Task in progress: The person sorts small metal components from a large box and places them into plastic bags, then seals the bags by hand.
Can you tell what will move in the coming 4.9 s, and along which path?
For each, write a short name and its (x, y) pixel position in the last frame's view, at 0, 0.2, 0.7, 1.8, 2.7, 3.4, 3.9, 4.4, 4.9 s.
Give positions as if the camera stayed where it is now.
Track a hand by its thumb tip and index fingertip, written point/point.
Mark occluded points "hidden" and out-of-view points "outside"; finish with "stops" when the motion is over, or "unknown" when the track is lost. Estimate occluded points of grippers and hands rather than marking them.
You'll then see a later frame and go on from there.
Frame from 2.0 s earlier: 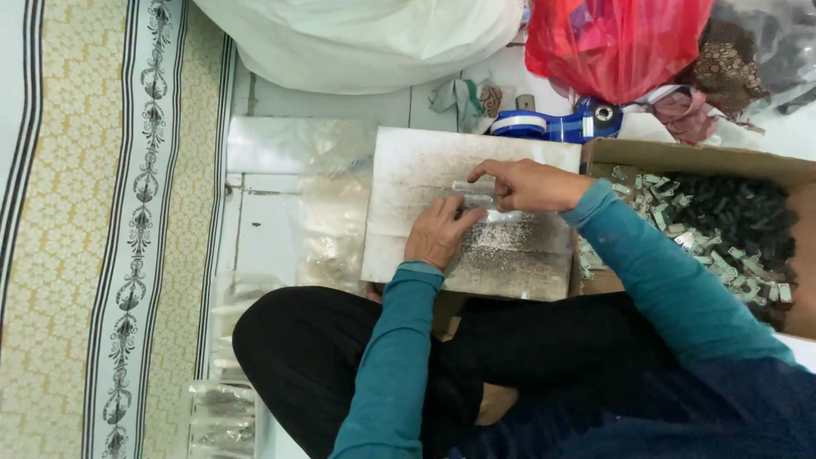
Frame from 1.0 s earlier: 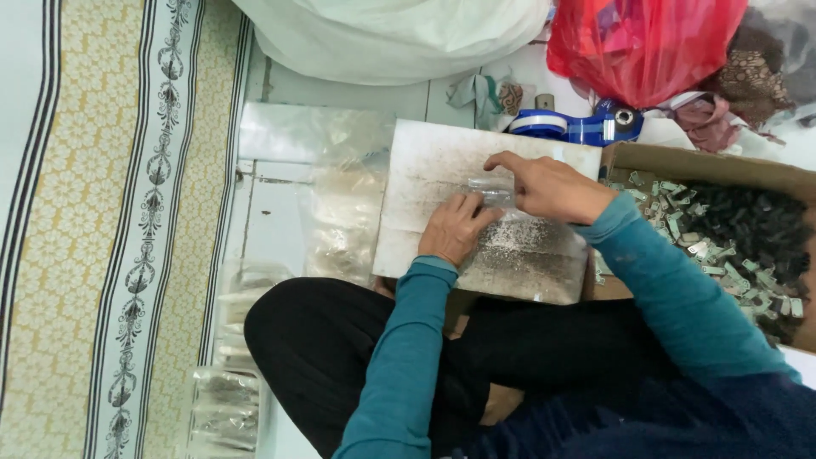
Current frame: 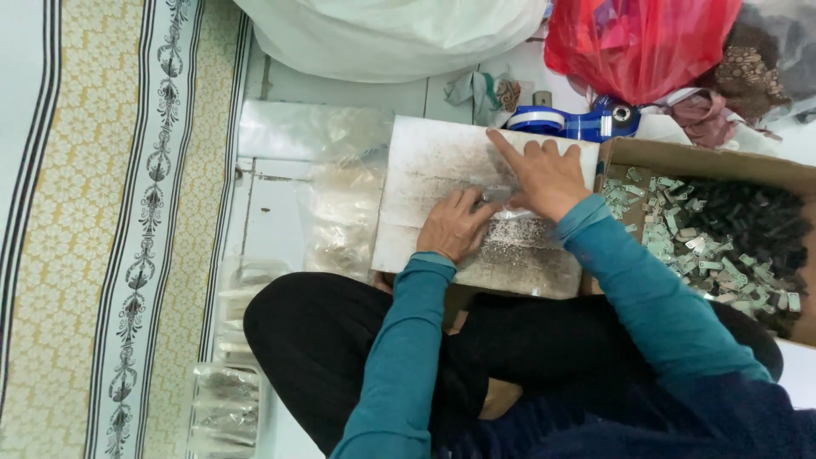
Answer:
rolled clear plastic packet of metal parts: (500, 204) (511, 213) (499, 198) (244, 293) (244, 280) stops
teal and brown patterned rag: (482, 93) (482, 93) (482, 93) (482, 93) (482, 93) (482, 93) (472, 91) (471, 74) (519, 189)
left hand: (492, 213)/(491, 212) (500, 222)/(494, 206) (495, 203)/(491, 201) (222, 285)/(227, 278) (282, 247)/(294, 228) (486, 189)/(486, 180) (490, 209)/(489, 188) (494, 201)/(486, 187) (466, 184)/(484, 168)
right hand: (512, 205)/(490, 132) (516, 205)/(533, 131) (512, 212)/(504, 194) (253, 281)/(246, 277) (311, 224)/(304, 214) (525, 135)/(516, 127) (466, 107)/(473, 101) (480, 65)/(476, 34) (580, 190)/(581, 132)

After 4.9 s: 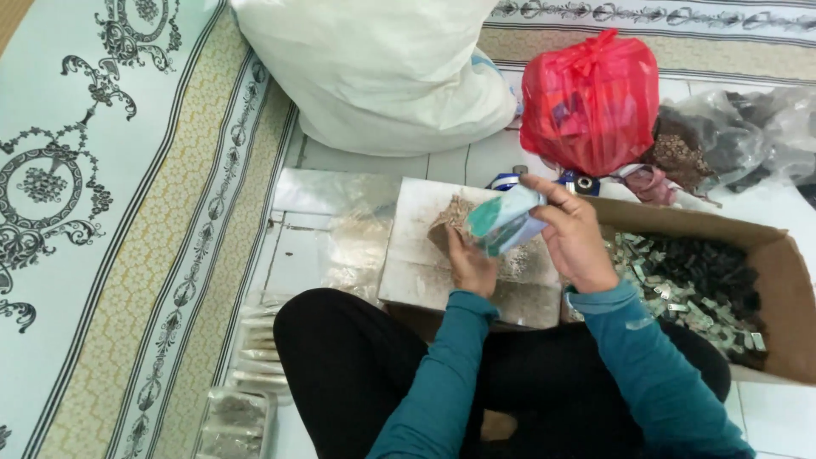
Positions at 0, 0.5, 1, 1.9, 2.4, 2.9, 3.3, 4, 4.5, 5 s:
teal and brown patterned rag: (491, 221) (510, 214) (507, 221) (451, 149) (450, 160) stops
left hand: (449, 215)/(466, 209) (532, 214)/(535, 209) (522, 210)/(503, 205) (449, 135)/(427, 147) (570, 292)/(585, 271) (563, 306)/(579, 293) (558, 307)/(577, 298) (571, 308)/(598, 291) (572, 284)/(578, 275) (568, 278)/(576, 240)
right hand: (530, 212)/(527, 173) (536, 234)/(517, 215) (522, 233)/(508, 214) (528, 227)/(526, 206) (639, 298)/(630, 283) (602, 317)/(603, 303) (605, 320)/(599, 310) (623, 300)/(623, 290) (635, 285)/(649, 274) (588, 315)/(586, 283)

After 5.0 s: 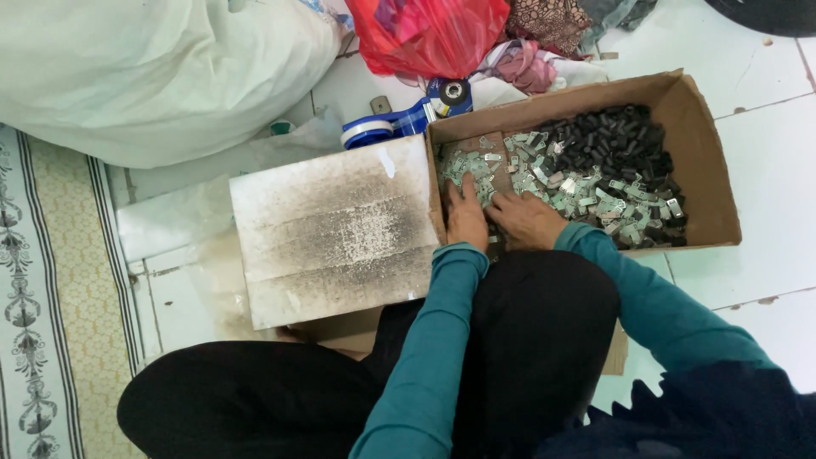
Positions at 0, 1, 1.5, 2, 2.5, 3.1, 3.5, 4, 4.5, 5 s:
flat silver metal strip: hidden hidden hidden hidden (483, 178) (367, 227) (362, 221) (358, 203) stops
flat silver metal strip: hidden hidden hidden hidden hidden hidden hidden hidden (480, 167) (399, 196)
left hand: (470, 218)/(464, 174) (456, 192)/(441, 157) (471, 202)/(464, 169) (471, 198)/(463, 166) (478, 179)/(473, 159) (369, 206)/(366, 206) (364, 228)/(355, 207) (489, 200)/(490, 205) (477, 185)/(481, 154) (406, 201)/(401, 167)
right hand: (507, 244)/(492, 213) (484, 192)/(495, 165) (496, 180)/(496, 158) (495, 177)/(495, 172) (492, 164)/(487, 157) (353, 195)/(352, 184) (397, 195)/(388, 179) (493, 193)/(499, 197) (480, 172)/(478, 169) (411, 195)/(402, 179)

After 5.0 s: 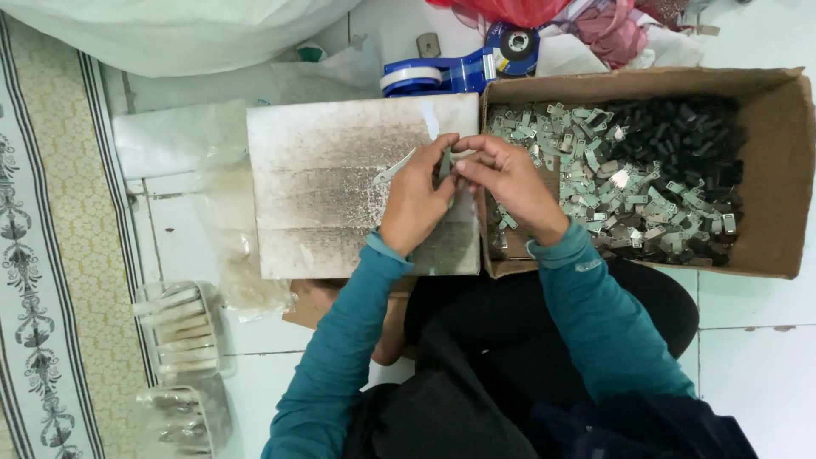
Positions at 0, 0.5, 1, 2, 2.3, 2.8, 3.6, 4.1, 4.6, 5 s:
flat silver metal strip: (445, 163) (384, 141) stops
flat silver metal strip: hidden hidden (537, 156) (398, 146) (406, 139) stops
flat silver metal strip: hidden hidden hidden hidden hidden (539, 147) (467, 142) (402, 179) stops
left hand: (454, 173)/(455, 132) (451, 168)/(466, 142) (520, 175)/(531, 153) (372, 168)/(369, 138) (504, 158)/(525, 133) (516, 178)/(516, 159) (461, 153)/(472, 126) (518, 141)/(536, 123) (525, 139)/(524, 139) (536, 141)/(539, 134)
right hand: (461, 167)/(453, 145) (512, 201)/(516, 199) (534, 172)/(535, 170) (436, 157)/(426, 143) (579, 120)/(576, 106) (544, 155)/(549, 134) (465, 162)/(462, 141) (552, 131)/(555, 118) (546, 158)/(541, 140) (549, 133)/(551, 121)

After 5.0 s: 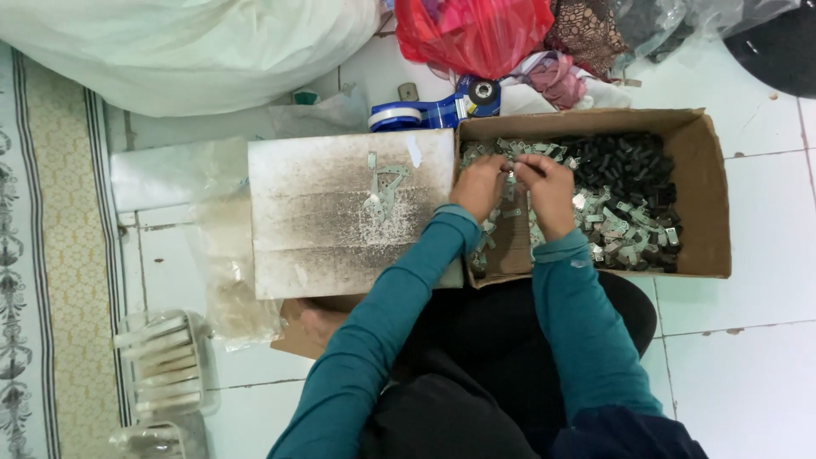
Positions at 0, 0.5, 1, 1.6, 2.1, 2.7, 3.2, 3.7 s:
flat silver metal strip: (509, 179) (390, 190) (377, 201) stops
flat silver metal strip: hidden hidden hidden hidden hidden (494, 190) (395, 189) (365, 200)
left hand: (504, 173)/(506, 168) (385, 201)/(381, 183) (486, 207)/(488, 203) (484, 181)/(490, 154) (478, 181)/(489, 153) (487, 184)/(501, 169) (378, 192)/(376, 171) (491, 213)/(494, 213)
right hand: (514, 165)/(515, 156) (410, 185)/(402, 173) (489, 236)/(496, 236) (497, 204)/(501, 204) (488, 208)/(487, 195) (497, 187)/(497, 183) (411, 189)/(404, 180) (506, 218)/(504, 204)

